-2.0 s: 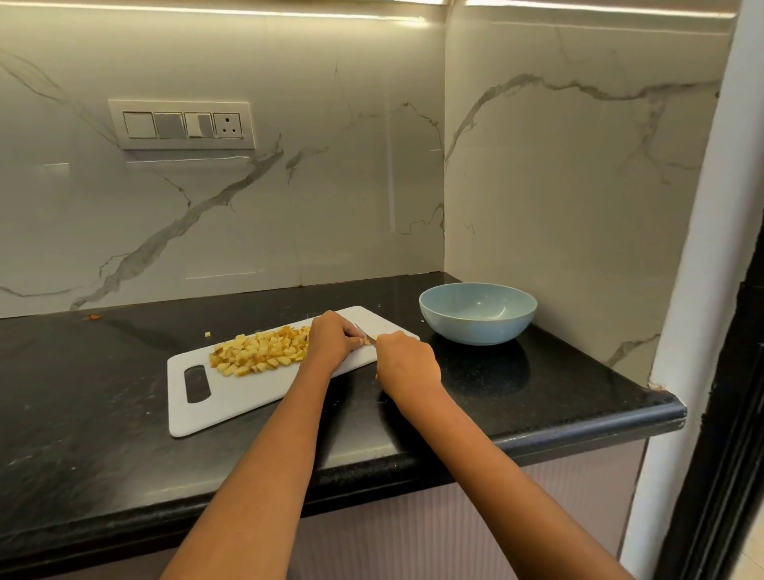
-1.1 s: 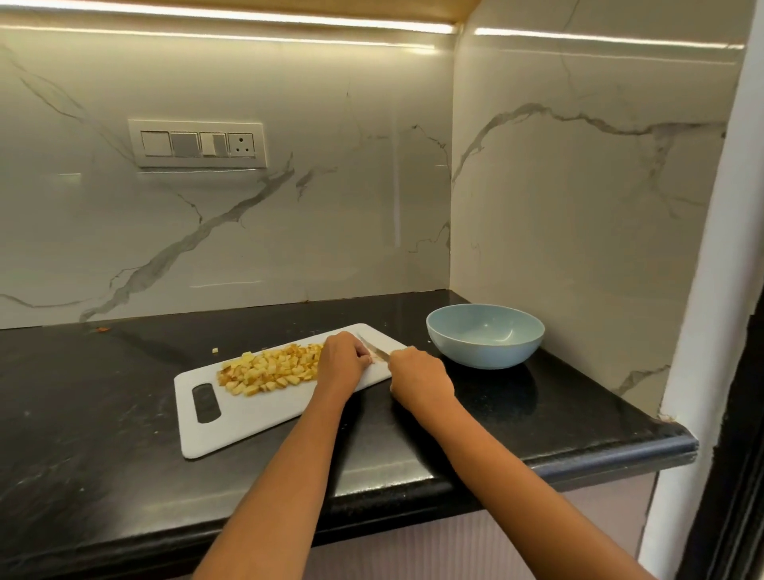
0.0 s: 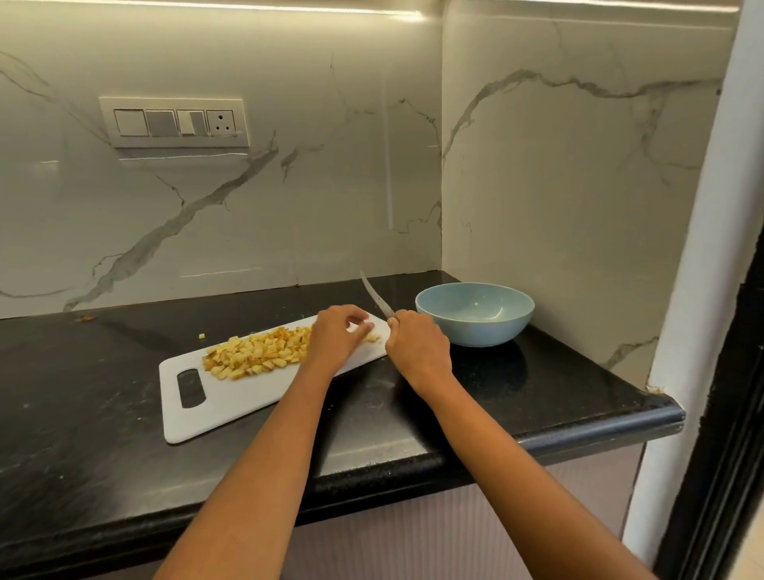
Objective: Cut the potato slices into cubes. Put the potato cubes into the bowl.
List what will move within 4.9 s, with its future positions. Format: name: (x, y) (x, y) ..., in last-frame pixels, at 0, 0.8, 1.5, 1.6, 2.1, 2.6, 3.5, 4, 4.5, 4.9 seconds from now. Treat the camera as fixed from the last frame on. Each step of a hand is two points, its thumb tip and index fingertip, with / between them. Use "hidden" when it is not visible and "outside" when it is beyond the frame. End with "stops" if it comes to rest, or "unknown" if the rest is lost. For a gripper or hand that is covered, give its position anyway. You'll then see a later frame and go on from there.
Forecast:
white cutting board: (271, 371) (271, 371) (271, 371) (271, 371) (290, 357) (265, 377) (285, 379) stops
red-handled knife: (393, 317) (393, 321) (379, 301) (372, 301) (374, 328) (368, 355) (407, 346) stops
pile of potato cubes: (259, 353) (259, 353) (259, 353) (259, 353) (280, 343) (260, 364) (250, 365) (244, 364) (284, 360) (284, 351)
left hand: (371, 321)/(368, 315) (328, 309)/(338, 299) (313, 298)/(311, 289) (297, 302)/(299, 287) (218, 352)/(214, 348) (191, 379)/(197, 366) (177, 361)/(183, 353) (210, 335)/(224, 342) (272, 332)/(283, 339) (252, 301)/(270, 299)
right hand: (391, 316)/(394, 322) (389, 320)/(394, 322) (376, 294)/(382, 305) (372, 297)/(378, 302) (375, 316)/(381, 324) (365, 365)/(373, 364) (309, 338)/(314, 343) (268, 323)/(270, 332) (315, 330)/(311, 335) (333, 329)/(327, 331)

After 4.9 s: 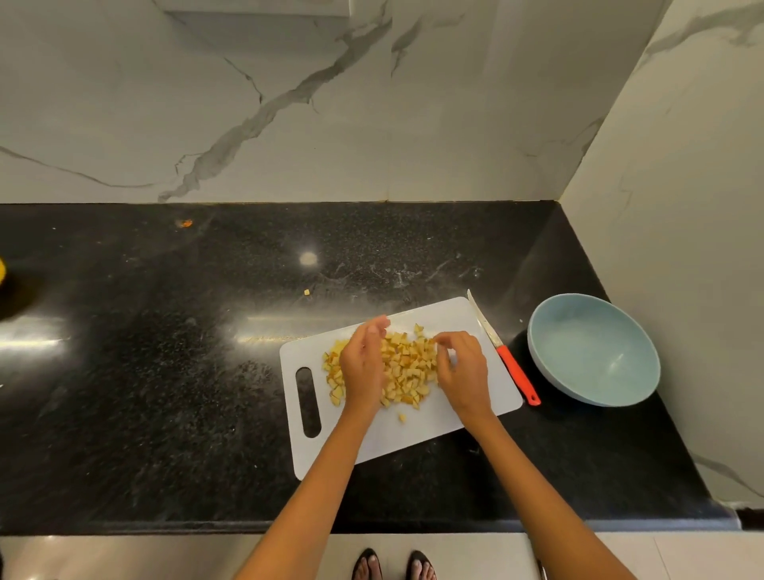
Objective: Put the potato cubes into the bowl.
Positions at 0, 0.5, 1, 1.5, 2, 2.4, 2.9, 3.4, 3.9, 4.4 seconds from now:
white cutting board: (398, 384) (398, 384) (400, 382) (396, 384) (377, 392) (411, 390) (463, 386) (470, 371) (478, 374) (481, 380)
pile of potato cubes: (396, 367) (393, 368) (383, 368) (383, 368) (364, 368) (388, 358) (440, 355) (451, 343) (447, 346) (446, 350)
left hand: (371, 326)/(386, 317) (359, 317)/(375, 309) (300, 385)/(274, 382) (303, 363)/(297, 376) (274, 383)/(294, 378) (301, 370)/(316, 357) (362, 359)/(372, 351) (377, 337)/(384, 329) (379, 340)/(389, 333) (382, 346)/(394, 341)
right hand: (441, 345)/(434, 343) (414, 343)/(405, 345) (468, 352)/(482, 341) (463, 347)/(486, 340) (420, 354)/(434, 332) (440, 333)/(435, 326) (522, 328)/(519, 328) (549, 293)/(536, 295) (524, 338)/(524, 338) (504, 331)/(490, 328)

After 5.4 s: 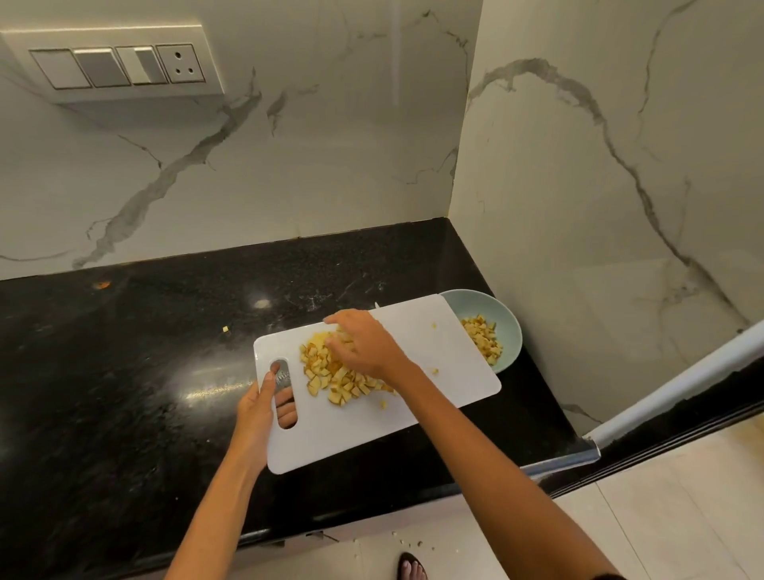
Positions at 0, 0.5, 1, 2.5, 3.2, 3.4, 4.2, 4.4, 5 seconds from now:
pile of potato cubes: (340, 370) (351, 370) (354, 372) (350, 375) (348, 374) (349, 373) (336, 374) (336, 375) (481, 337)
right hand: (329, 337)/(327, 321) (395, 337)/(387, 329) (456, 310)/(451, 318) (412, 328)/(407, 331) (417, 326)/(411, 319) (439, 322)/(434, 320) (438, 330)/(434, 322) (454, 310)/(454, 311) (340, 365)/(344, 373)

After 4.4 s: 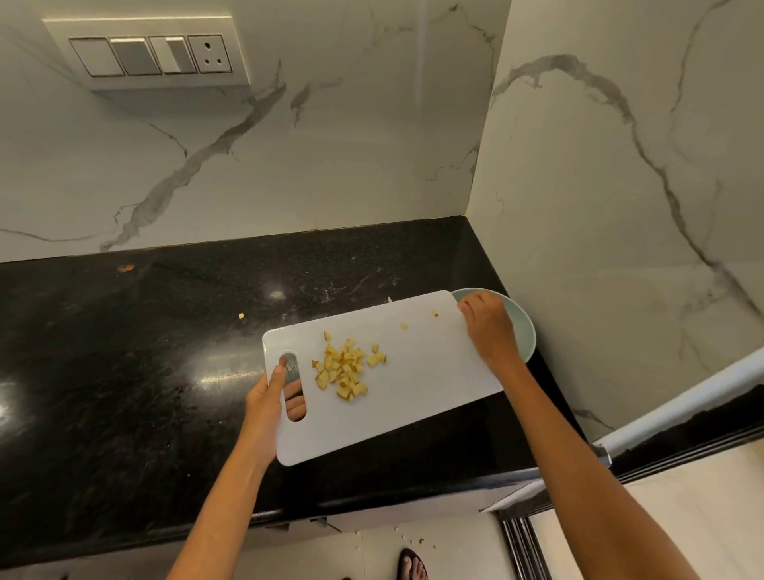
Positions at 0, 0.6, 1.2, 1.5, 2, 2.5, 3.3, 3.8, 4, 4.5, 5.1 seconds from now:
white cutting board: (383, 374) (384, 375) (383, 375) (387, 373) (385, 375) (384, 373) (307, 375) (303, 379) (304, 376) (298, 376) (291, 375)
red-handled knife: (390, 300) (390, 300) (390, 300) (390, 300) (390, 300) (390, 300) (390, 300) (390, 300) (390, 300) (417, 340) (405, 354)
pile of potato cubes: (346, 367) (491, 337) stops
left hand: (287, 361)/(300, 360) (286, 365)/(298, 360) (285, 364)/(298, 360) (289, 362)/(303, 358) (289, 362)/(303, 360) (290, 361)/(302, 359) (212, 378)/(204, 373) (206, 385)/(202, 385) (207, 379)/(205, 380) (200, 377)/(198, 372) (262, 372)/(257, 345)
right hand: (467, 308)/(467, 309) (351, 356)/(355, 364) (375, 354)/(372, 355) (443, 310)/(446, 316) (449, 336)/(443, 330) (471, 318)/(469, 318) (395, 320)/(398, 334) (374, 339)/(390, 344) (376, 336)/(389, 342) (425, 390)/(427, 376) (411, 367)/(413, 356)

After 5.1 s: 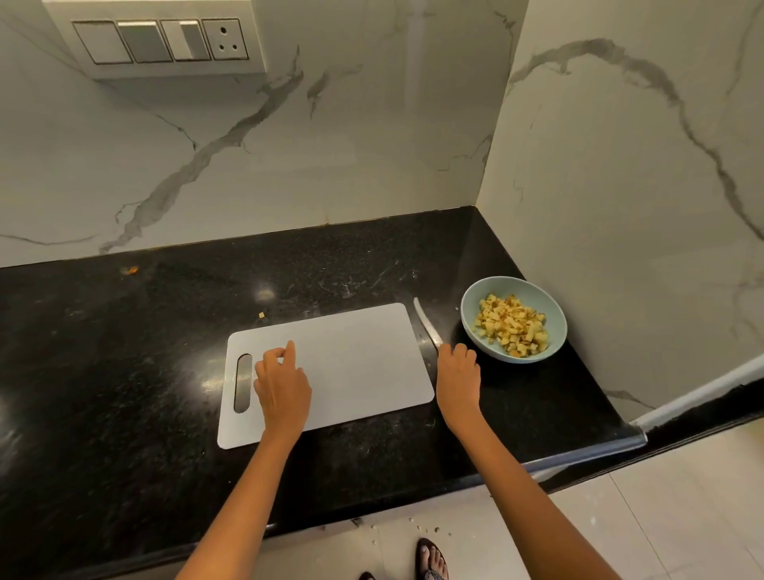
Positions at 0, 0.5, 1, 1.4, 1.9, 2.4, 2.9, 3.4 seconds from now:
pile of potato cubes: (511, 324) (511, 324) (511, 324) (496, 319) (506, 320) (490, 320) stops
left hand: (295, 371)/(287, 344) (337, 368)/(328, 340) (361, 363)/(353, 336) (452, 320)/(445, 309) (461, 315)/(468, 313) (460, 316)/(465, 311) stops
right hand: (446, 359)/(446, 347) (443, 367)/(444, 347) (446, 348)/(449, 333) (508, 325)/(528, 308) (473, 327)/(470, 335) (492, 325)/(494, 310) (533, 317)/(528, 320) (511, 323)/(500, 320)

